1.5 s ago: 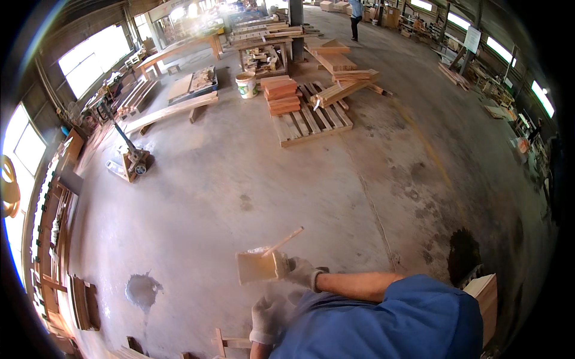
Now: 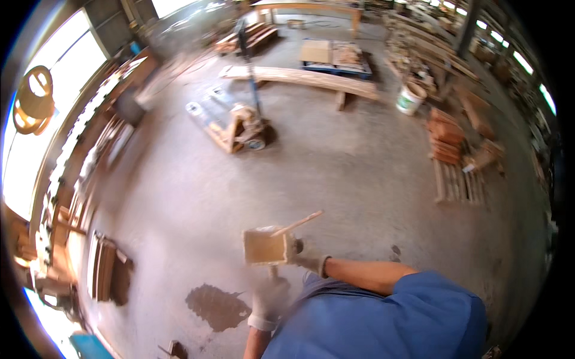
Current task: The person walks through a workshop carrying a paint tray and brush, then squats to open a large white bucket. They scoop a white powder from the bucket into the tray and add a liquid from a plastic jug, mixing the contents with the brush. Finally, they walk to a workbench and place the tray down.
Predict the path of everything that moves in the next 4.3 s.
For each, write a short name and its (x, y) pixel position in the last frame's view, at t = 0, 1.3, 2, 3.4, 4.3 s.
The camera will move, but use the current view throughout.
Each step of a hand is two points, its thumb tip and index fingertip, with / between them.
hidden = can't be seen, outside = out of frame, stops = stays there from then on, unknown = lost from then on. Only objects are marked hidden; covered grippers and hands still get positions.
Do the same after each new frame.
square paint tray with handle: (267, 247) (143, 129) (132, 104) (153, 59) (174, 39)
long wooden-handled brush: (297, 223) (159, 115) (144, 94) (160, 53) (182, 37)
left hand: (283, 288)/(281, 286) (141, 137)/(142, 139) (129, 107)/(129, 109) (145, 60)/(145, 61) (168, 39)/(168, 39)
right hand: (283, 260)/(286, 250) (150, 136)/(153, 136) (136, 109)/(139, 108) (155, 64)/(157, 64) (176, 44)/(178, 45)

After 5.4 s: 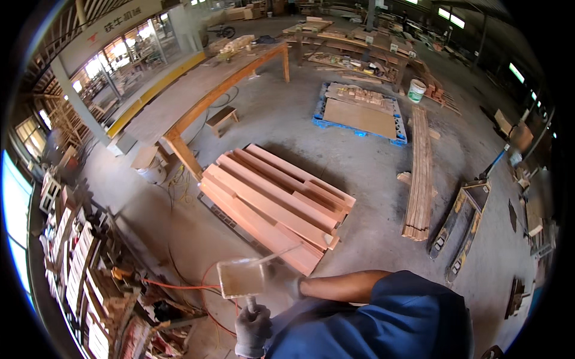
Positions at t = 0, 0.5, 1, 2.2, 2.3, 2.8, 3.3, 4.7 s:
square paint tray with handle: (242, 278) (191, 225) (158, 203) (138, 165) (130, 168) (102, 179) (89, 195) (74, 245)
long wooden-handled brush: (277, 254) (222, 210) (181, 191) (149, 143) (140, 145) (106, 158) (89, 179) (69, 250)
left hand: (265, 313)/(265, 313) (196, 255)/(196, 256) (155, 222)/(157, 222) (129, 176)/(129, 180) (123, 178)/(123, 182) (98, 184)/(99, 186) (88, 186)/(89, 188) (80, 229)/(82, 230)
right hand: (262, 284)/(261, 280) (210, 241)/(214, 236) (178, 218)/(184, 214) (149, 170)/(149, 174) (142, 171)/(142, 175) (111, 182)/(112, 184) (98, 196)/(99, 196) (81, 235)/(83, 239)

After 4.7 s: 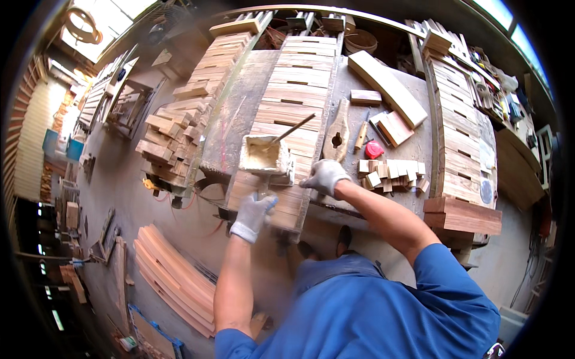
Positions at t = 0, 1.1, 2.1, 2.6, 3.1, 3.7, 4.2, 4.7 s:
square paint tray with handle: (264, 156) (259, 156) (259, 157) (255, 156) (256, 157) (243, 178) (247, 183) hidden
long wooden-handled brush: (293, 128) (240, 145) (234, 151) (250, 142) (244, 148) (289, 138) (250, 214) (250, 214)
left hand: (274, 195)/(273, 197) (270, 183)/(278, 191) (273, 179)/(278, 187) (269, 183)/(277, 190) (270, 183)/(276, 192) (260, 214)/(256, 212) (274, 300)/(272, 297) outside
right hand: (299, 182)/(315, 175) (257, 133)/(260, 132) (267, 132)/(266, 134) (268, 128)/(268, 128) (269, 126)/(273, 127) (329, 132)/(325, 120) (301, 300)/(305, 293) outside

